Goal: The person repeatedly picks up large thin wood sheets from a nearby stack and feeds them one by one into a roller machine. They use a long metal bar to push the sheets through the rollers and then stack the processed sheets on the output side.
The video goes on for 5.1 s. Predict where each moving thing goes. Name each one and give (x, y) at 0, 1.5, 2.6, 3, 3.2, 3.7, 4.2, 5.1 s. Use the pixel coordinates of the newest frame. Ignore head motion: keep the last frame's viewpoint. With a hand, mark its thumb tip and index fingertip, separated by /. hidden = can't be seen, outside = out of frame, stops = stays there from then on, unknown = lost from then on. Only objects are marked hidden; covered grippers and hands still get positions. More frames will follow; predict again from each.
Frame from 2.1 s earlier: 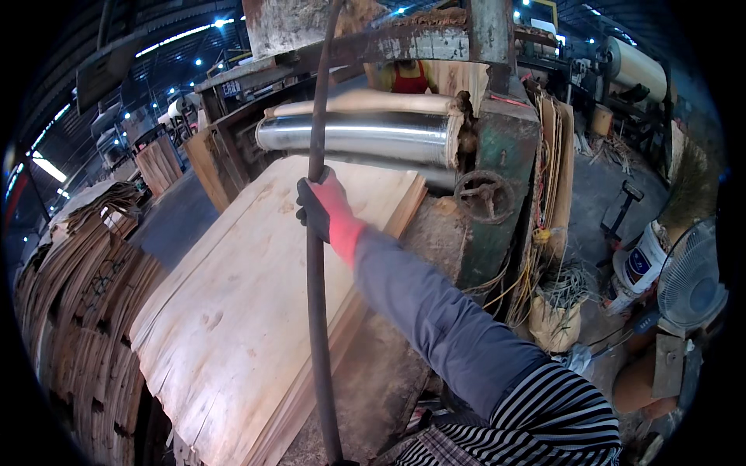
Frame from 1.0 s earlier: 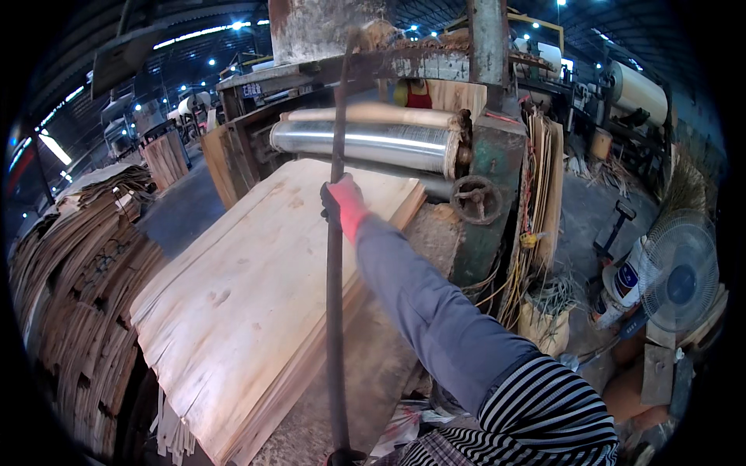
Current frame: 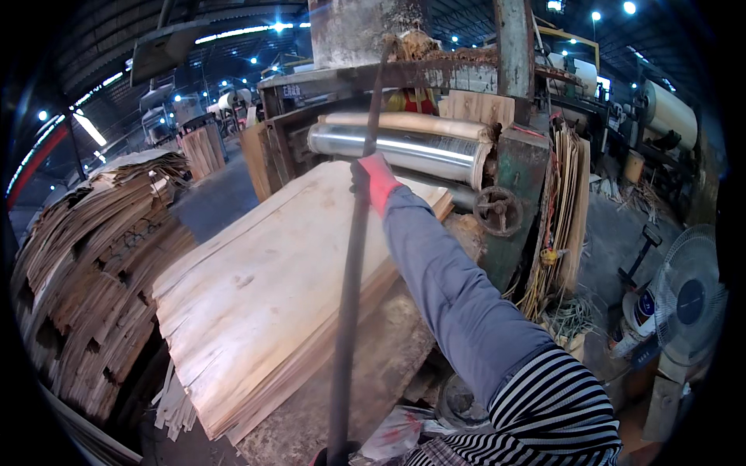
long dark metal bar: (357, 239) (414, 264) hidden hidden hidden (425, 265) stops
pale veneer sheet with small knots: (286, 262) (286, 262) (286, 262) (286, 262) (286, 262) (251, 262) (217, 245) (160, 202)
pale veneer sheet with brown slits: hidden hidden hidden hidden hidden (161, 306) (161, 306) (180, 253)
left hand: (336, 458)/(349, 447) outside/(338, 463) outside outside/(167, 459) (162, 442)/(153, 431) (140, 380)/(137, 373) (164, 324)/(167, 309) (159, 303)/(164, 292)
right hand: (357, 164)/(359, 163) (423, 192)/(419, 192) (225, 410)/(216, 374) (182, 387)/(176, 355) (171, 358)/(167, 328) (156, 301)/(155, 286) (170, 310)/(173, 294) (166, 331)/(176, 314)

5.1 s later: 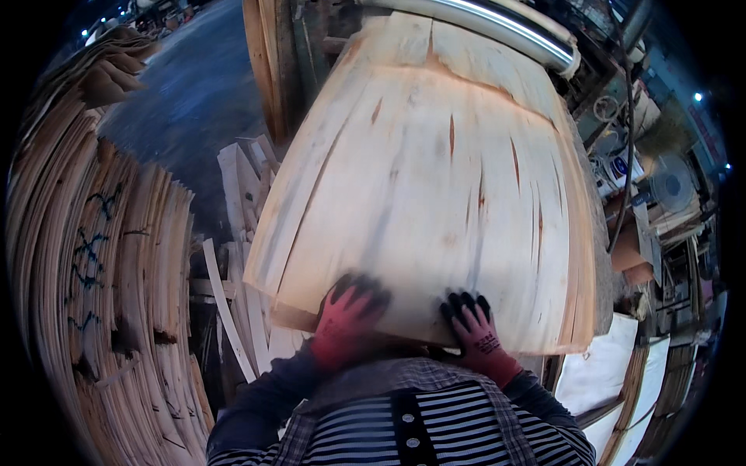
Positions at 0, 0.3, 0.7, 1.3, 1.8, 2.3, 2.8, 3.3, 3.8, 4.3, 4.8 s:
pale veneer sheet with brown slits: (425, 186) (422, 170) (445, 155) (467, 84) (449, 68) hidden hidden hidden hidden hidden hidden
tan veneer sheet with orange stripe: hidden hidden hidden (432, 198) (432, 198) (418, 210) (406, 208) (478, 107) (466, 76) (466, 76) hidden
pinkish veneer sheet with orange streaks: hidden hidden hidden hidden hidden hidden hidden (423, 261) (423, 261) (465, 193) (484, 123)
left hand: (376, 334)/(385, 302) (345, 321)/(348, 279) (237, 264)/(238, 261) (275, 169)/(268, 157) (292, 286)/(287, 264) (295, 279)/(291, 248) (264, 257)/(270, 222) (274, 263)/(269, 241) (295, 299)/(286, 269) (222, 309)/(231, 246) (273, 234)/(277, 218)
right hand: (448, 350)/(451, 308) (523, 343)/(526, 311) (515, 364)/(521, 340) (530, 208)/(532, 183) (468, 263)/(480, 230) (436, 354)/(457, 315) (483, 345)/(503, 315) (500, 220)/(505, 194) (464, 271)/(480, 239) (481, 374)/(494, 347) (487, 261)/(487, 234)

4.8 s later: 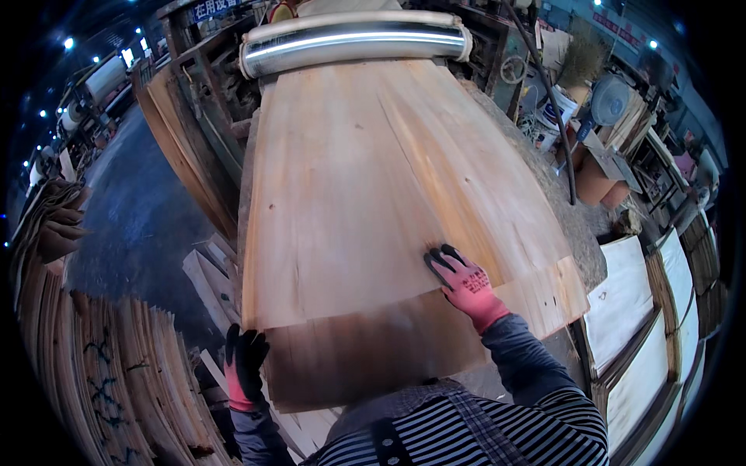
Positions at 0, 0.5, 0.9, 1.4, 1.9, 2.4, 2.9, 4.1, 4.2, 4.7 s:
pinkish veneer sheet with orange streaks: (379, 169) (340, 138) (319, 139) hidden hidden hidden hidden hidden hidden hidden
tan striped veneer sheet: (390, 344) (390, 344) (355, 260) (327, 276) (362, 140) (339, 118) (339, 118) hidden hidden hidden
peach veneer sheet with frayed edge: hidden hidden hidden hidden (378, 300) (375, 244) (334, 271) (367, 115) (367, 115) hidden
peach veneer sheet with cracked side: hidden hidden hidden hidden hidden hidden hidden (390, 258) (395, 266) (388, 217)
left hand: (243, 344)/(242, 328) (294, 391)/(266, 370) (279, 385)/(261, 357) (224, 404)/(211, 379) (279, 378)/(264, 364) (300, 362)/(303, 345) (229, 415)/(225, 390) (287, 366)/(290, 351) (270, 376)/(274, 355) (230, 365)/(236, 353)
right hand: (444, 287)/(433, 263) (408, 225)/(404, 196) (436, 368)/(433, 332) (477, 388)/(482, 356) (409, 238)/(405, 213) (441, 370)/(447, 329) (482, 399)/(485, 377) (449, 382)/(456, 344) (468, 376)/(474, 345) (446, 356)/(439, 328)

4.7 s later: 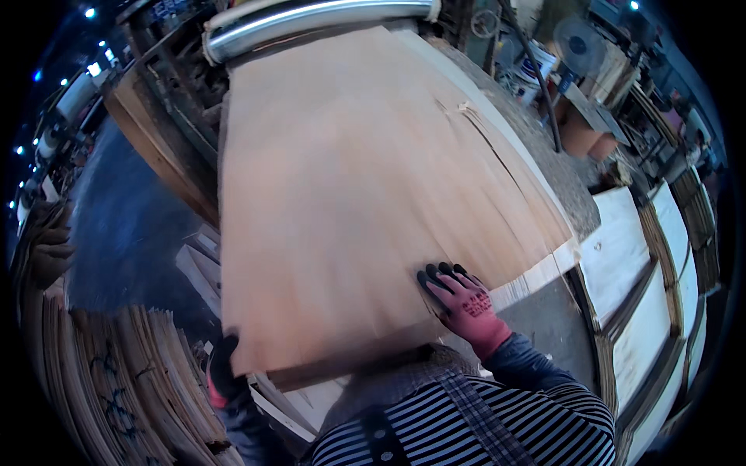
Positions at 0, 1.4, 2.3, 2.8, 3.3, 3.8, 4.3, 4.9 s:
peach veneer sheet with cracked side: (361, 169) (260, 162) hidden hidden hidden hidden hidden hidden
whitish veneer sheet with grey streaks: (542, 270) (292, 288) (342, 89) (357, 64) hidden hidden hidden hidden
cream veneer sheet with reddish marks: hidden hidden (379, 249) (393, 209) (366, 185) (332, 107) (314, 89) hidden
left hand: (225, 349)/(230, 336) (189, 394)/(162, 355) (283, 355)/(260, 342) (251, 362)/(238, 327) (199, 382)/(200, 350) (295, 360)/(258, 348) (283, 353)/(261, 333) (287, 358)/(279, 332)
right hand: (442, 314)/(431, 284) (498, 332)/(495, 303) (388, 188)/(388, 158) (447, 345)/(448, 313) (461, 337)/(452, 305) (395, 188)/(390, 162) (422, 308)/(418, 273) (432, 343)/(432, 304)

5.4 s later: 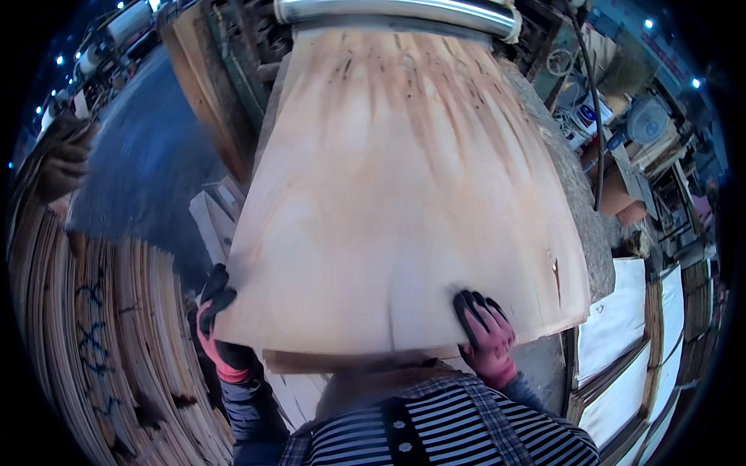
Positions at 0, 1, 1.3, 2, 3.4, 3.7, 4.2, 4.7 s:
cream veneer sheet with brown-streaked end: (402, 175) (342, 90) (342, 90) hidden hidden hidden hidden hidden
cream veneer sheet with reddish streaks: hidden (419, 217) (348, 266) (414, 113) hidden hidden hidden hidden
knotty brown-streaked veneer sheet: hidden (265, 278) (265, 278) (265, 278) (428, 168) (427, 106) (417, 52) hidden
knotty orange-streaked veneer sheet: hidden hidden hidden hidden (390, 354) (390, 354) (390, 354) (317, 282)
left hand: (236, 314)/(237, 301) (338, 371)/(312, 316) (251, 428)/(238, 360) (277, 333)/(259, 323) (216, 318)/(232, 295) (279, 329)/(253, 313) (280, 350)/(265, 313) (163, 362)/(140, 334)
right hand: (457, 337)/(465, 306) (454, 365)/(465, 330) (497, 378)/(506, 353) (430, 228)/(429, 200) (467, 331)/(477, 296) (445, 224)/(449, 202) (435, 349)/(443, 313) (525, 374)/(534, 326)

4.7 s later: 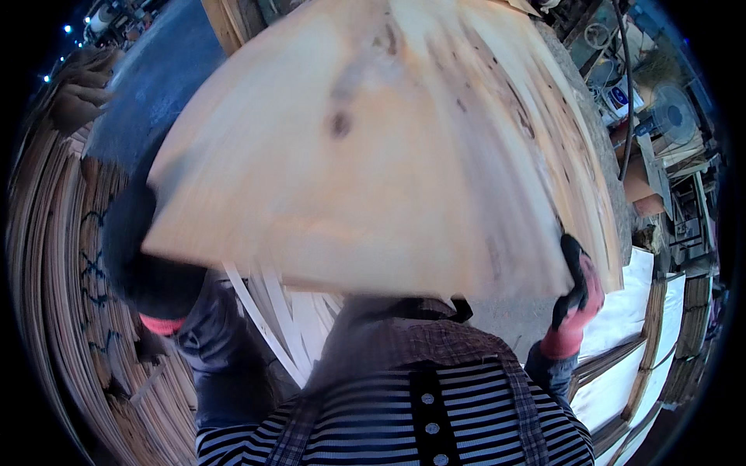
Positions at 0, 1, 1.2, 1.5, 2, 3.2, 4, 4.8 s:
knotty orange-streaked veneer sheet: (390, 128) outside outside outside hidden hidden hidden hidden
pinkish veneer sheet with long split: hidden (514, 115) (514, 115) (503, 116) (516, 70) hidden hidden hidden
pale veneer sheet with two orange stripes: hidden hidden hidden hidden hidden (423, 129) (454, 65) (451, 91)
left hand: (170, 239)/(149, 199) (302, 246)/(278, 232) (303, 246)/(289, 220) (317, 235)/(310, 194) (233, 258)/(242, 216) (268, 219)/(266, 170) (267, 230)/(258, 217) (301, 245)/(290, 237)
right hand: (569, 298)/(573, 254) (456, 202)/(465, 175) (461, 272)/(475, 241) (456, 299)/(476, 263) (491, 281)/(500, 247) (472, 287)/(477, 245) (481, 236)/(478, 206) (467, 278)/(465, 259)

